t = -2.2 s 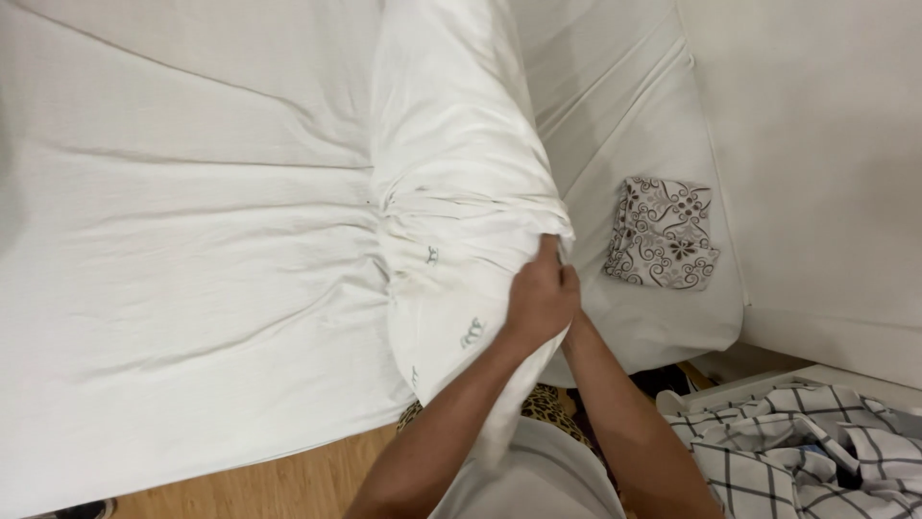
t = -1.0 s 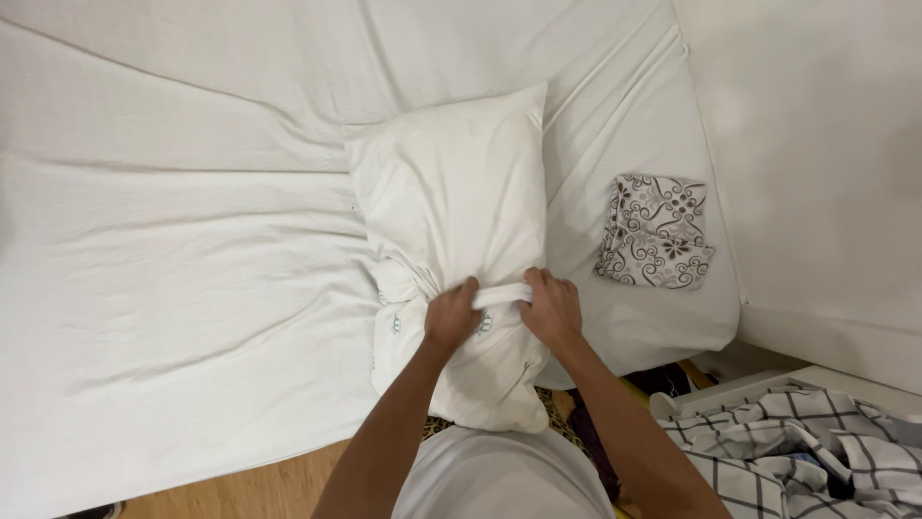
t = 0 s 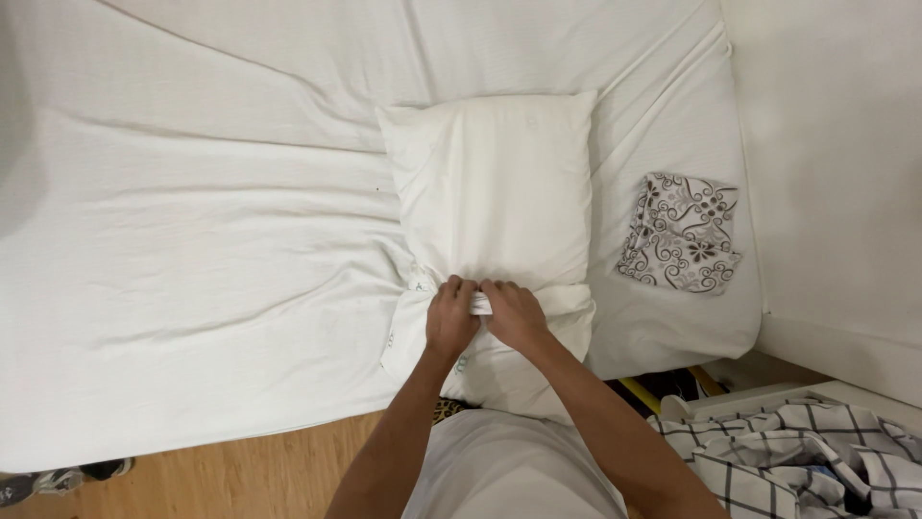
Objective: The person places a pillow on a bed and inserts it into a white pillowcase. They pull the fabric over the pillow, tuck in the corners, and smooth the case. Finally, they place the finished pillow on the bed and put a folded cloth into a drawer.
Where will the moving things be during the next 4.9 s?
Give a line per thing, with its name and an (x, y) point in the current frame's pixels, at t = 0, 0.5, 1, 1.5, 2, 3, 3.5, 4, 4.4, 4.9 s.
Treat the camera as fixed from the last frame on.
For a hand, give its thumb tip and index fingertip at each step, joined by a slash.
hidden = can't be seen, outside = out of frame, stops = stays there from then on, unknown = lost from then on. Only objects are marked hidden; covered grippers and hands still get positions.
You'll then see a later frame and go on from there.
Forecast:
white pillow with small printed logos: (487, 346) (489, 320) (470, 323) (450, 339) (437, 362) (435, 325) (434, 330) (557, 299) (648, 185) (577, 231)
white pillowcase: (493, 199) (488, 173) (471, 168) (462, 192) (456, 210) (482, 197) (482, 182) (532, 156) (538, 53) (485, 124)
left hand: (467, 308)/(474, 286) (441, 245)/(435, 231) (411, 264)/(411, 237) (396, 300)/(398, 275) (370, 330)/(364, 310) (500, 354)/(512, 349) (517, 352)/(520, 292) (547, 290)/(541, 218) (562, 245)/(543, 196) (491, 286)/(471, 245)
right hand: (496, 310)/(487, 287) (527, 258)/(515, 253) (516, 283)/(503, 265) (443, 325)/(435, 286) (461, 350)/(443, 336) (550, 304)/(556, 285) (545, 307)/(533, 315) (597, 254)/(595, 233) (547, 236)/(555, 221) (498, 284)/(498, 276)

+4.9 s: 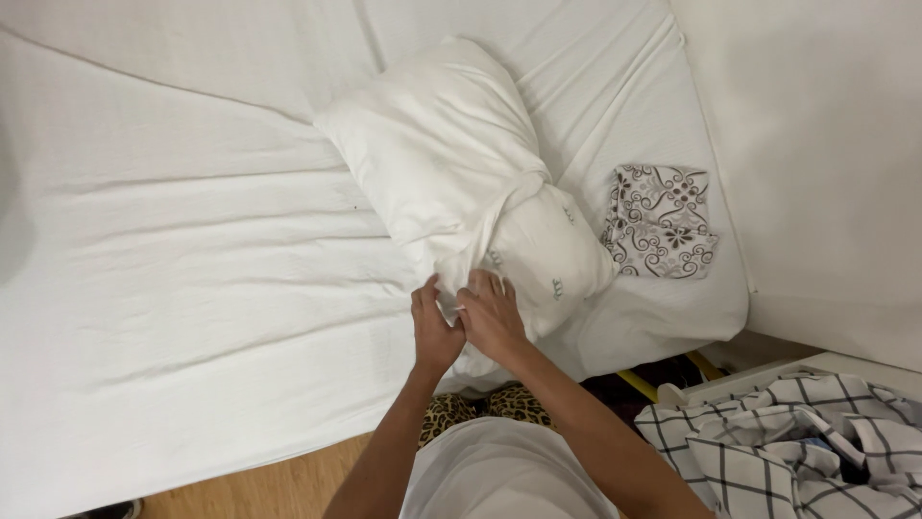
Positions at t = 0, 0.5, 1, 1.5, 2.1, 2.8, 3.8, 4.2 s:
white pillow with small printed logos: (540, 252) (526, 267) (520, 299) (519, 313) (515, 324) (491, 343) (507, 308) (529, 309)
white pillowcase: (435, 156) (436, 163) (436, 188) (441, 178) (444, 184) (432, 198) (435, 191) (444, 192)
left hand: (460, 315)/(436, 276) (465, 313)/(439, 276) (462, 342)/(473, 323) (487, 339)/(473, 293) (474, 308)/(485, 280) (519, 330)/(491, 262) (466, 254)/(476, 221) (506, 280)/(499, 235)
right hand: (465, 313)/(465, 305) (501, 331)/(501, 319) (510, 293)/(503, 278) (528, 265)/(523, 256) (533, 263)/(534, 246) (514, 285)/(502, 261) (535, 316)/(529, 305) (560, 293)/(570, 291)

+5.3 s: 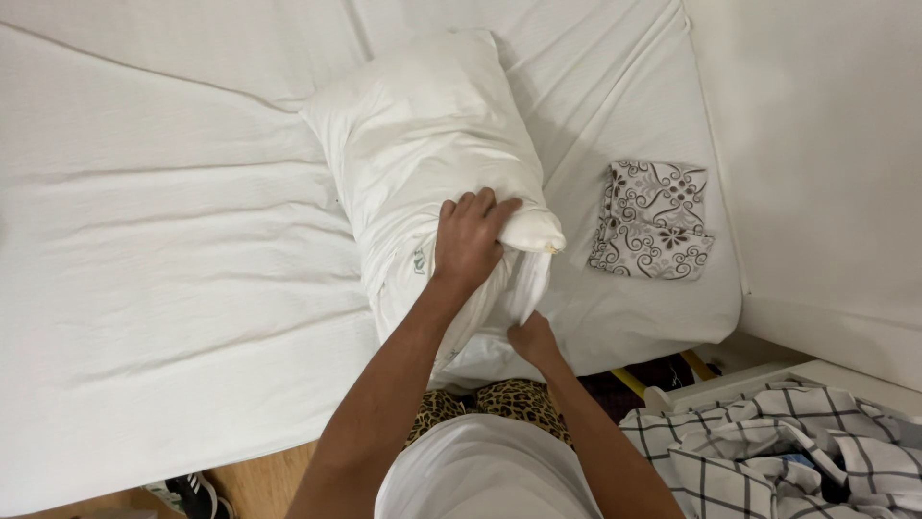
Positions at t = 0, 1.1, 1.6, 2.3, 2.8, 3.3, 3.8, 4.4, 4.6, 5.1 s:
white pillow with small printed logos: (454, 259) (445, 282) (443, 301) (445, 306) (445, 309) (444, 314) (454, 307) (471, 303) (468, 308) (466, 300)
white pillowcase: (429, 173) (427, 175) (424, 176) (426, 178) (423, 189) (419, 187) (417, 188) (431, 189) stops
left hand: (488, 233)/(515, 200) (486, 273)/(513, 243) (508, 289)/(548, 270) (492, 308)/(525, 284) (497, 324)/(506, 312) (502, 338)/(501, 335) (486, 348)/(484, 343) (445, 388)/(444, 367) (448, 362)/(442, 350) (459, 375)/(459, 360)
right hand: (517, 325)/(514, 306) (513, 335)/(518, 327) (520, 340)/(525, 335) (528, 368)/(528, 356) (508, 343)/(504, 339) (505, 306)/(509, 303) (500, 301)/(477, 294) (543, 274)/(537, 267) (531, 283)/(529, 276) (471, 368)/(454, 323)

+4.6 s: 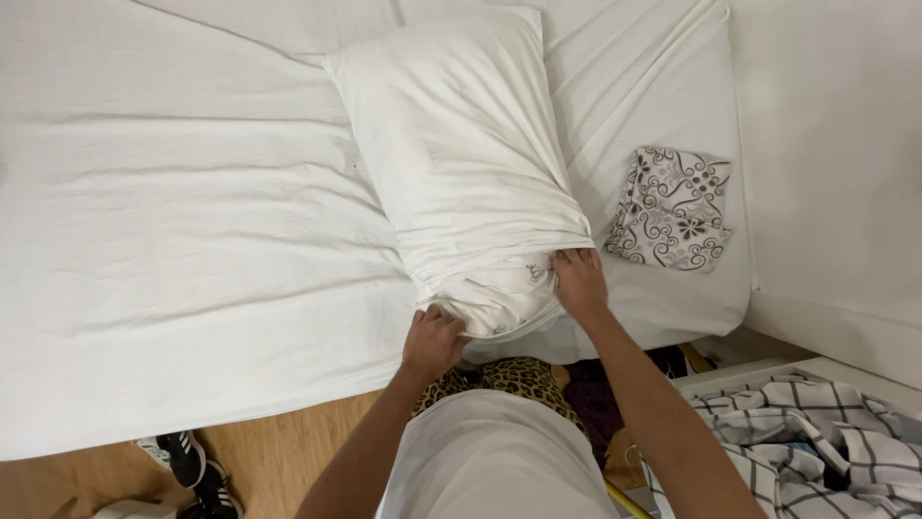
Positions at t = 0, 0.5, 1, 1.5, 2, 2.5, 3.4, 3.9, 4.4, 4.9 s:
white pillow with small printed logos: (490, 288) (490, 280) (494, 283) (501, 279) (516, 295) (511, 297) (478, 197) (475, 199) (471, 197) (481, 199)
white pillowcase: (461, 159) (470, 160) (468, 167) (466, 174) (473, 174) (481, 172) (480, 183) (477, 186) (468, 184) (477, 190)
left hand: (466, 340)/(461, 328) (477, 353)/(478, 339) (448, 317)/(438, 311) (447, 303)/(429, 283) (490, 277)/(497, 263) (494, 289)/(495, 276) (513, 339)/(506, 299) (475, 307)/(473, 300) (466, 285)/(467, 284) (463, 316)/(467, 316)
right hand: (555, 269)/(553, 263) (489, 348)/(476, 301) (500, 327)/(513, 327) (591, 287)/(590, 273) (538, 332)/(534, 319) (530, 299)/(536, 287) (577, 341)/(580, 324) (565, 317)/(584, 296) (452, 369)/(465, 322) (478, 311)/(472, 310)

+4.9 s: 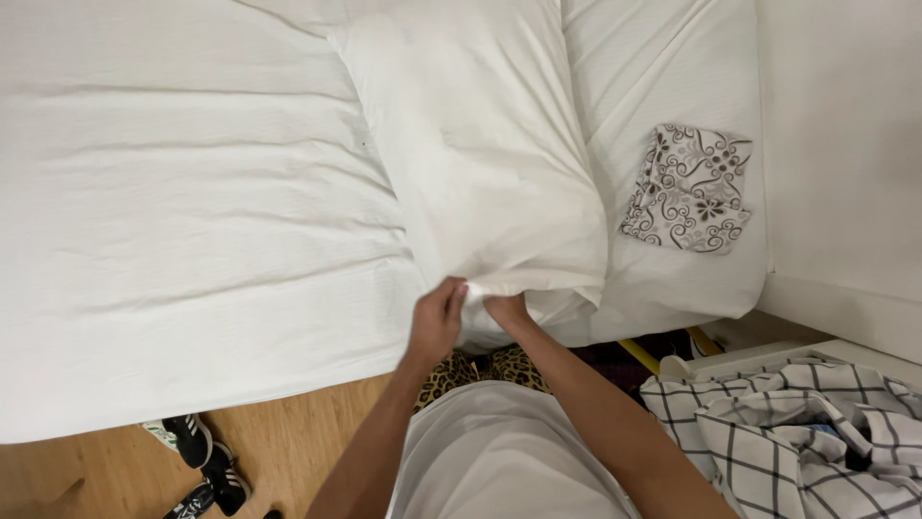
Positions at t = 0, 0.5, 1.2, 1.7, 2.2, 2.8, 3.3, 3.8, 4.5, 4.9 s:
white pillow with small printed logos: (483, 166) (478, 156) (482, 162) (477, 160) (478, 159) (476, 148) (469, 147) (478, 149) (478, 160) (460, 151)
white pillowcase: (478, 156) (478, 148) (479, 152) (474, 149) (479, 152) (473, 145) (469, 144) (478, 149) (478, 160) (460, 151)
left hand: (464, 288)/(468, 288) (479, 280)/(476, 289) (493, 293)/(491, 275) (477, 270)/(462, 265) (485, 339)/(486, 326) (477, 308)/(473, 267) (430, 280)/(432, 272) (453, 299)/(441, 270) (424, 355)/(432, 341) (487, 244)/(443, 196)
right hand: (479, 283)/(473, 281) (486, 318)/(493, 306) (558, 285)/(554, 277) (560, 309)/(568, 295) (564, 288)/(567, 287) (576, 282)/(592, 306) (538, 286)/(533, 273) (526, 322)/(525, 319) (531, 327)/(529, 328) (539, 217)/(569, 179)

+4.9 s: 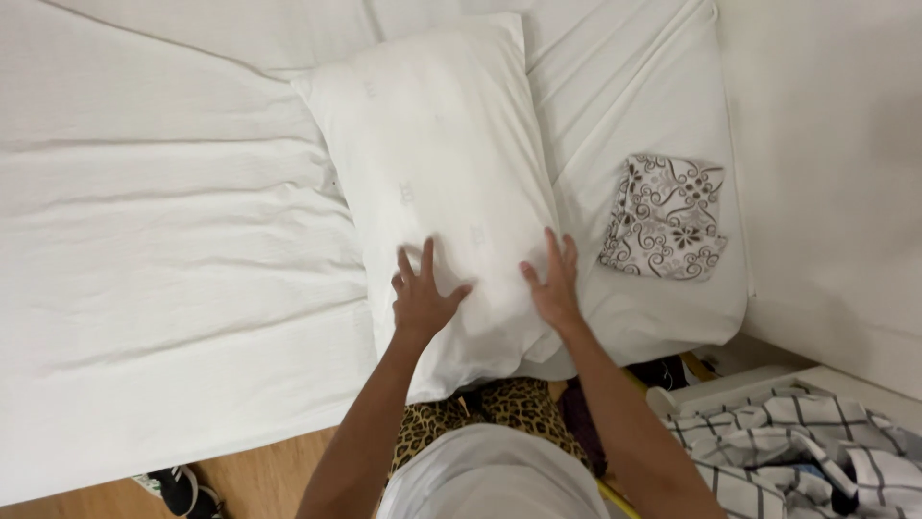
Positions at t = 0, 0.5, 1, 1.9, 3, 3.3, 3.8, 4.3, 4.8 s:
white pillow with small printed logos: (444, 202) (450, 192) (440, 191) (444, 201) (490, 221) (493, 227) (495, 241) (488, 239) (500, 261)
white pillowcase: (444, 202) (450, 192) (440, 191) (444, 201) (490, 221) (493, 227) (495, 241) (488, 239) (500, 261)
left hand: (471, 291)/(428, 245) (479, 278)/(420, 231) (452, 200)/(413, 173) (383, 292)/(380, 300) (408, 212)/(375, 184) (392, 201)/(347, 173) (355, 177)/(319, 191) (361, 198)/(315, 204) (342, 216)/(330, 212)
right hand: (521, 265)/(550, 228) (481, 274)/(506, 242) (485, 170)/(499, 152) (521, 203)/(536, 211) (527, 300)/(531, 274) (598, 238)/(627, 225) (648, 274)/(630, 277) (626, 275)/(642, 276) (658, 277)/(661, 278)

